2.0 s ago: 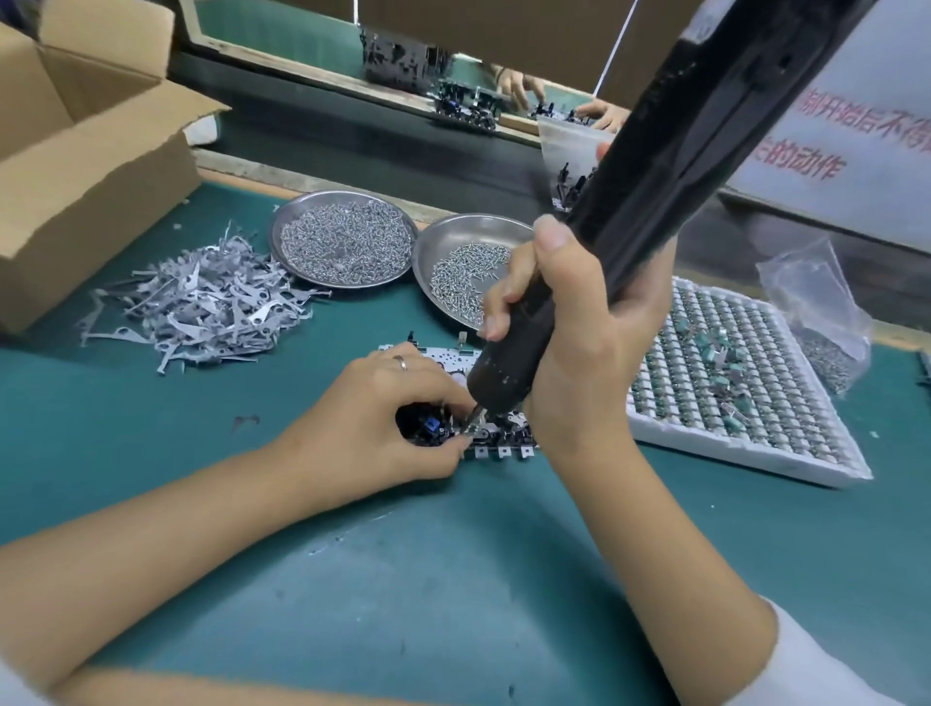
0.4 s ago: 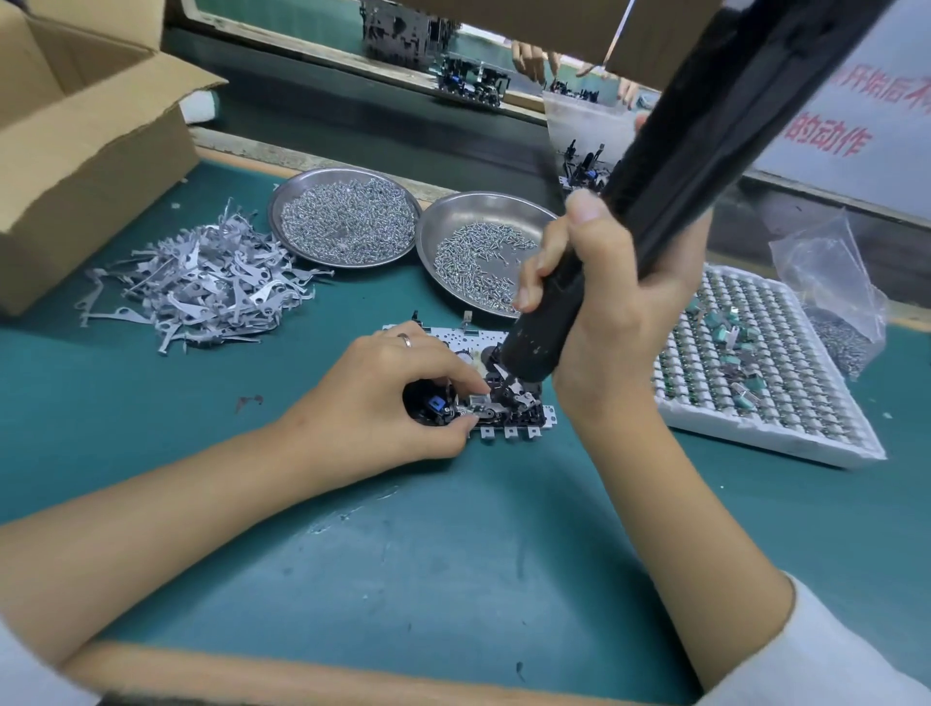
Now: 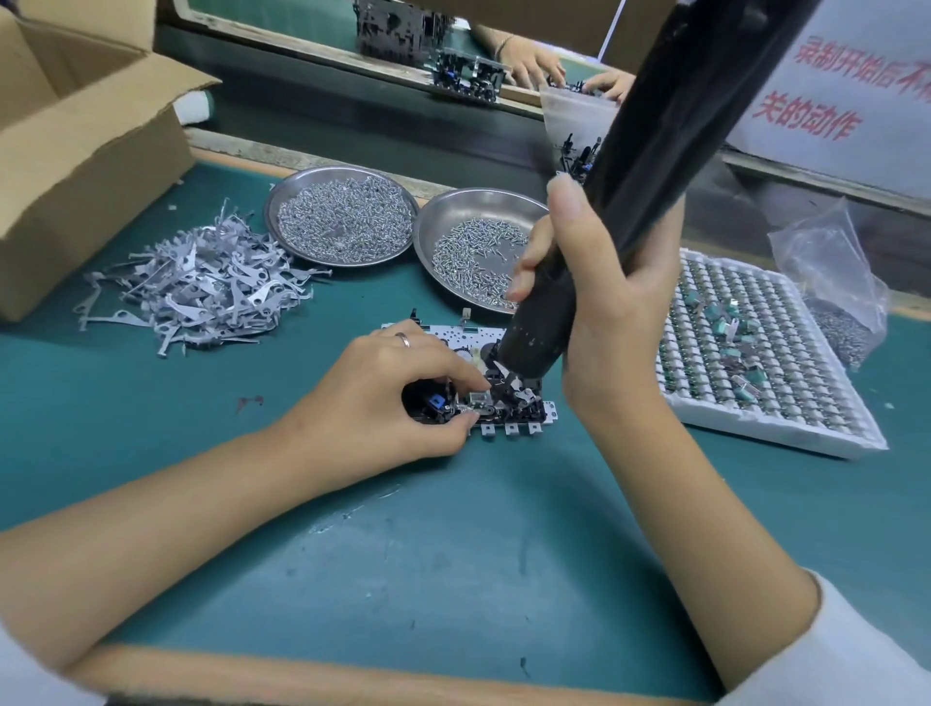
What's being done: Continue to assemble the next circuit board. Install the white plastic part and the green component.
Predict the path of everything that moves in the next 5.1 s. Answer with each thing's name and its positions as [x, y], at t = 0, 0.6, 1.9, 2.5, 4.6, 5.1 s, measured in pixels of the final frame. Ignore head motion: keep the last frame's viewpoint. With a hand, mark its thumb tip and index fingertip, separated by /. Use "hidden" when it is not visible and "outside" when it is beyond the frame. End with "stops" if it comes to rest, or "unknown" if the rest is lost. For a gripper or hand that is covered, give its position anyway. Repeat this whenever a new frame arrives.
black electric screwdriver: [666, 124] [710, 32] stops
black and silver mechanism board: [473, 380] [475, 382] [463, 384] [642, 518] hidden hidden
black and silver mechanism board: [582, 160] [582, 160] [582, 160] [582, 160] [573, 117] [465, 331]
left hand: [469, 418]/[484, 388] [476, 416]/[481, 396] [420, 294]/[429, 301] [469, 358]/[474, 347] [550, 111]/[553, 90] [432, 351]/[442, 306]
right hand: [550, 181]/[597, 165] [512, 343]/[496, 326] [408, 425]/[419, 364] [551, 569]/[562, 542] [554, 325]/[536, 268] [597, 330]/[575, 268]

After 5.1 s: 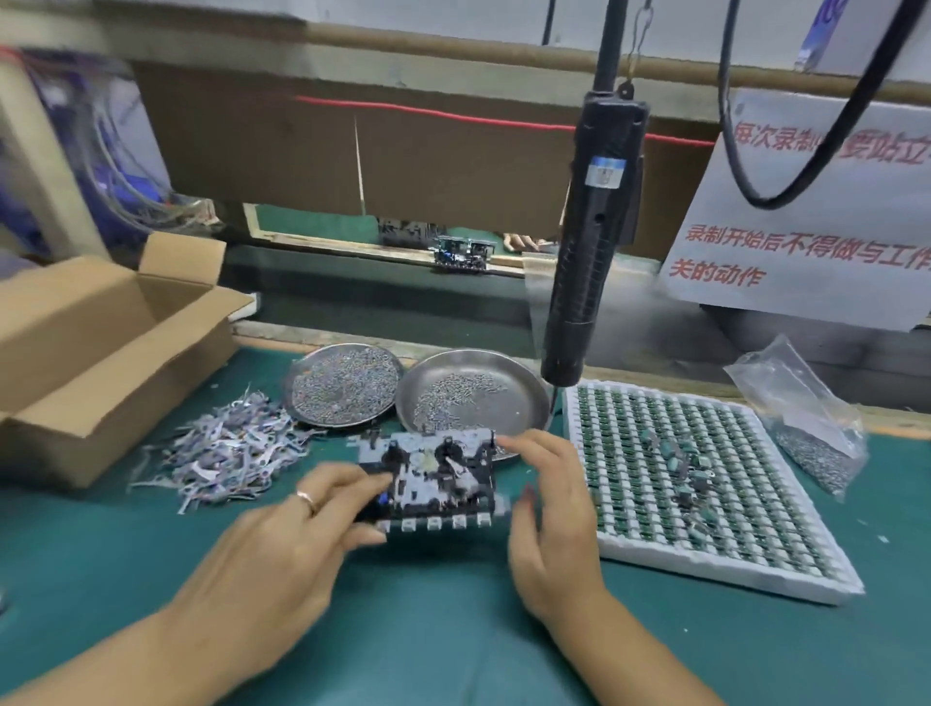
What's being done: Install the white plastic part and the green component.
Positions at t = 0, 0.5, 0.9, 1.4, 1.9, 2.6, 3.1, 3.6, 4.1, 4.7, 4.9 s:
black and silver mechanism board: [433, 477] [418, 532] [418, 527] [414, 527] [422, 525] stops
white plastic lever: hidden hidden hidden [270, 408] [434, 496] [437, 533] [432, 539] [433, 542] [435, 535] [463, 516] [462, 511]
left hand: [376, 508]/[390, 468] [332, 502]/[330, 478] [282, 453]/[286, 453] [283, 414]/[274, 393] [434, 505]/[432, 485] [425, 532]/[428, 521] [425, 534]/[425, 528] [427, 541]/[428, 533] [423, 544]/[433, 519] [379, 429]/[385, 427] [351, 397]/[351, 381]
right hand: [529, 479]/[503, 427] [417, 579]/[417, 522] [417, 573]/[415, 522] [440, 526]/[428, 501] [453, 498]/[444, 482] [454, 516]/[443, 502] [444, 536]/[434, 518] [449, 543]/[434, 524] [450, 531]/[440, 518] [466, 509]/[454, 500] [464, 507]/[452, 501]

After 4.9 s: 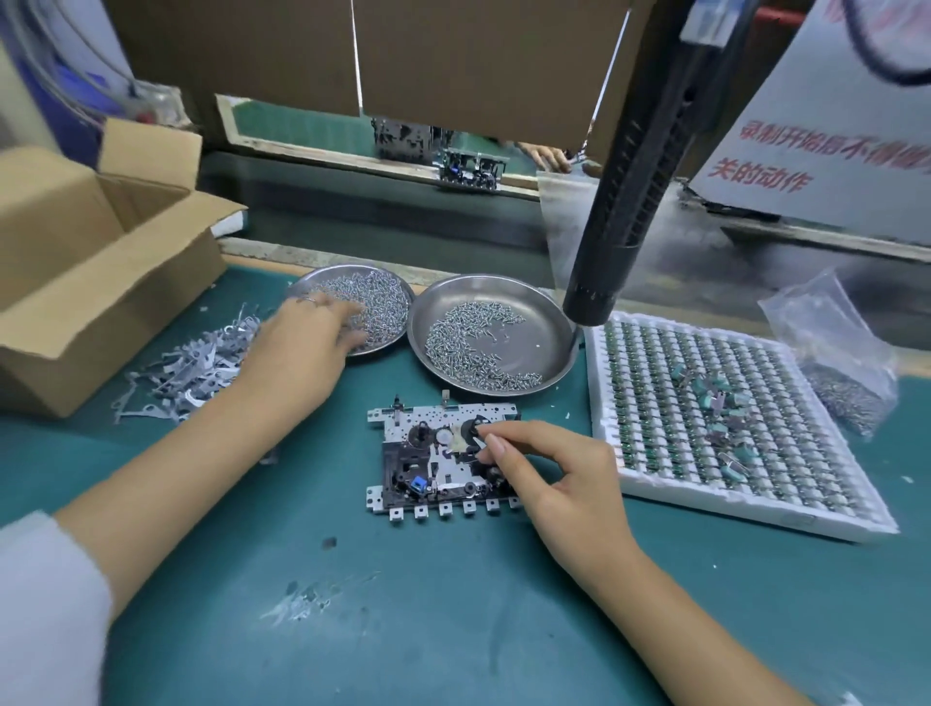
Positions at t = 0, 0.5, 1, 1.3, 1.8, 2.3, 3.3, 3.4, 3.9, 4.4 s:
small green and metal component: hidden hidden hidden hidden hidden hidden hidden [690, 369] [577, 374] [505, 387]
left hand: [357, 324]/[357, 307] [354, 317]/[355, 316] [411, 340]/[418, 320] [442, 367]/[445, 341] [463, 368]/[459, 331] [480, 376]/[471, 337] [463, 357]/[474, 340] [466, 361]/[476, 344] [482, 379]/[489, 363] [493, 392]/[506, 366]
right hand: [490, 443]/[477, 436] [489, 440]/[474, 431] [513, 363]/[517, 369] [518, 363]/[507, 365] [494, 354]/[505, 328] [488, 369]/[485, 345] [686, 355]/[676, 339] [684, 366]/[679, 341] [578, 387]/[569, 367] [514, 407]/[502, 374]

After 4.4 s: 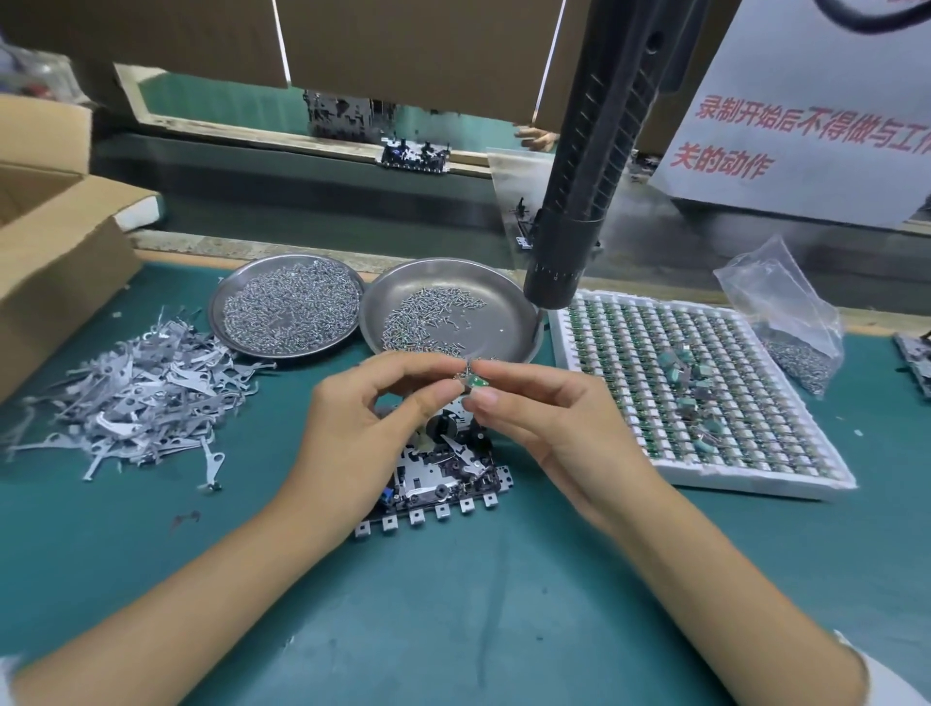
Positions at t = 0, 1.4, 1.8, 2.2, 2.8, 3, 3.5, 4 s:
black electric screwdriver: [614, 102] [614, 102] [614, 102] [614, 102] [614, 102] [614, 102] [614, 102] [634, 74]
small green and metal component: [471, 380] [460, 397] [435, 433] [416, 484] [414, 488] [416, 485] [426, 481] [426, 482]
left hand: [460, 387]/[471, 357] [483, 407]/[468, 365] [434, 436]/[440, 385] [389, 408]/[404, 409] [423, 507]/[431, 442] [426, 506]/[433, 431] [429, 500]/[435, 464] [432, 504]/[441, 468]
right hand: [483, 400]/[467, 365] [478, 413]/[458, 382] [444, 447]/[432, 420] [425, 493]/[415, 481] [432, 493]/[416, 477] [435, 495]/[413, 476] [503, 393]/[479, 371] [530, 122]/[647, 45]

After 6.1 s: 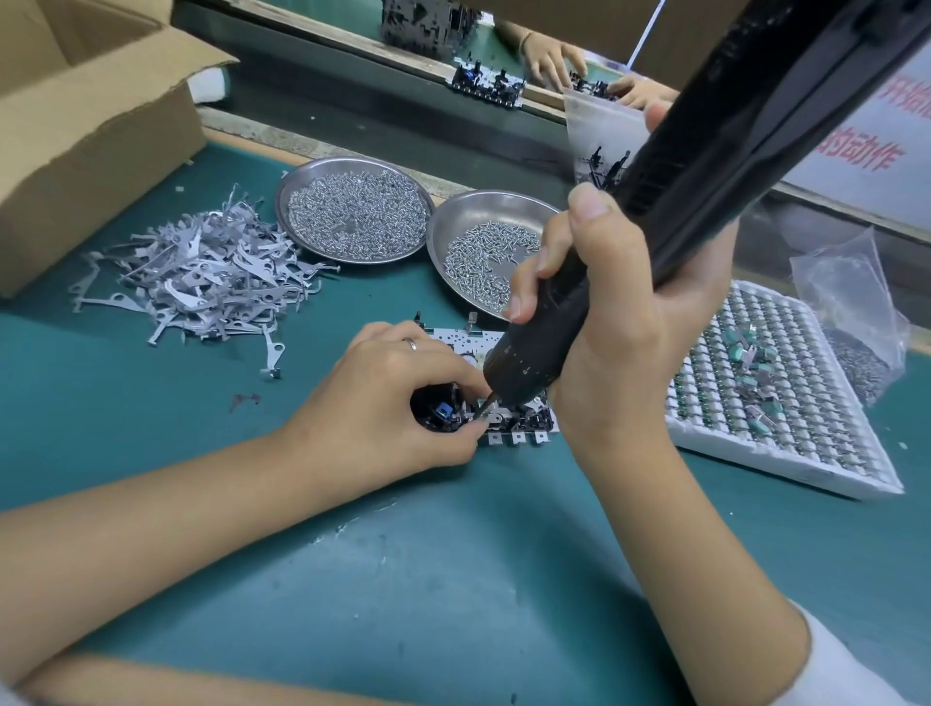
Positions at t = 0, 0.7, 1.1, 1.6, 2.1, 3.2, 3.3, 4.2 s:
black electric screwdriver: [713, 146] [699, 151] [756, 161] [707, 143] outside stops
black and silver mechanism board: [477, 387] [477, 388] [479, 389] [479, 388] [485, 389] [482, 396] [478, 394] outside
left hand: [487, 425]/[491, 400] [493, 422]/[489, 401] [487, 425]/[498, 401] [486, 425]/[496, 399] [490, 428]/[496, 402] [474, 333]/[480, 337] [428, 287]/[450, 303] [468, 337]/[465, 340]
right hand: [568, 198]/[633, 189] [555, 209]/[609, 192] [606, 188]/[668, 155] [576, 177]/[625, 174] [531, 338]/[518, 324] [493, 372]/[479, 360] [411, 417]/[436, 358] [894, 638]/[884, 585]

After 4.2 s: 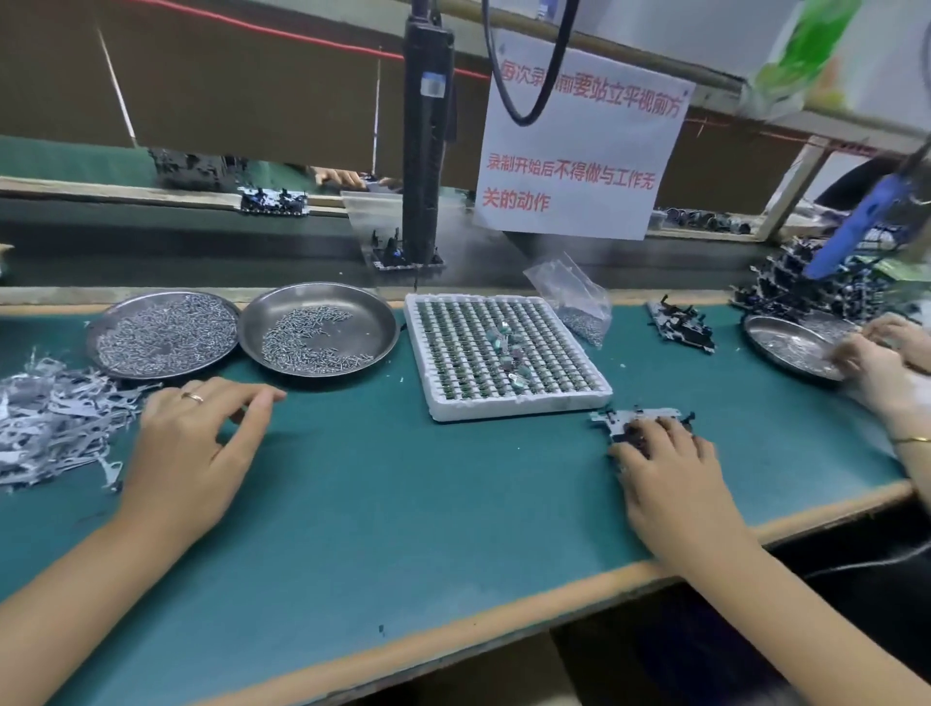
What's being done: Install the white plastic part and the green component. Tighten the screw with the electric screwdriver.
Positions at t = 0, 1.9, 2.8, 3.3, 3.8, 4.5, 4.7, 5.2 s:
black and silver mechanism board: [647, 441] [654, 376] hidden hidden hidden hidden hidden hidden
black and silver mechanism board: [407, 255] [353, 194] [286, 425] [283, 419] stops
white plastic lever: hidden hidden hidden [76, 388] [118, 346] [302, 408] [297, 421] [293, 430]
left hand: [270, 394]/[281, 400] [303, 236]/[321, 225] [148, 405]/[139, 405] [94, 365]/[109, 377] [135, 351]/[140, 348] [299, 401]/[301, 401] [292, 411]/[292, 417] [307, 413]/[297, 407]
right hand: [630, 481]/[616, 452] [355, 378]/[338, 336] [311, 461]/[296, 424] [309, 457]/[292, 424] [316, 411]/[303, 403] [319, 401]/[305, 391] [314, 410]/[303, 399] [313, 420]/[296, 408]

